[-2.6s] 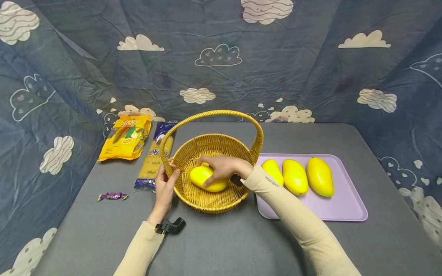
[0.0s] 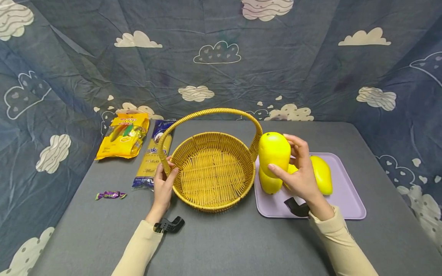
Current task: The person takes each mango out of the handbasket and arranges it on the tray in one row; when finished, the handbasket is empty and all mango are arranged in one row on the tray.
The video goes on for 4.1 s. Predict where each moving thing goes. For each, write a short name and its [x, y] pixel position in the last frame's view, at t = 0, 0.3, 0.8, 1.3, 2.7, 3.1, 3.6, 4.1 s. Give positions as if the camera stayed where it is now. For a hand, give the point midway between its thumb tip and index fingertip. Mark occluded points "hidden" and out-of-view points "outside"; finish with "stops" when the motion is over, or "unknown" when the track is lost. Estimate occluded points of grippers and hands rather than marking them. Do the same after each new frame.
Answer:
yellow mango: [274, 155] [301, 153] [338, 152] [351, 159] [340, 173] stops
right hand: [283, 151] [309, 149] [347, 146] [360, 151] [350, 167] [350, 166] [353, 167] [355, 167]

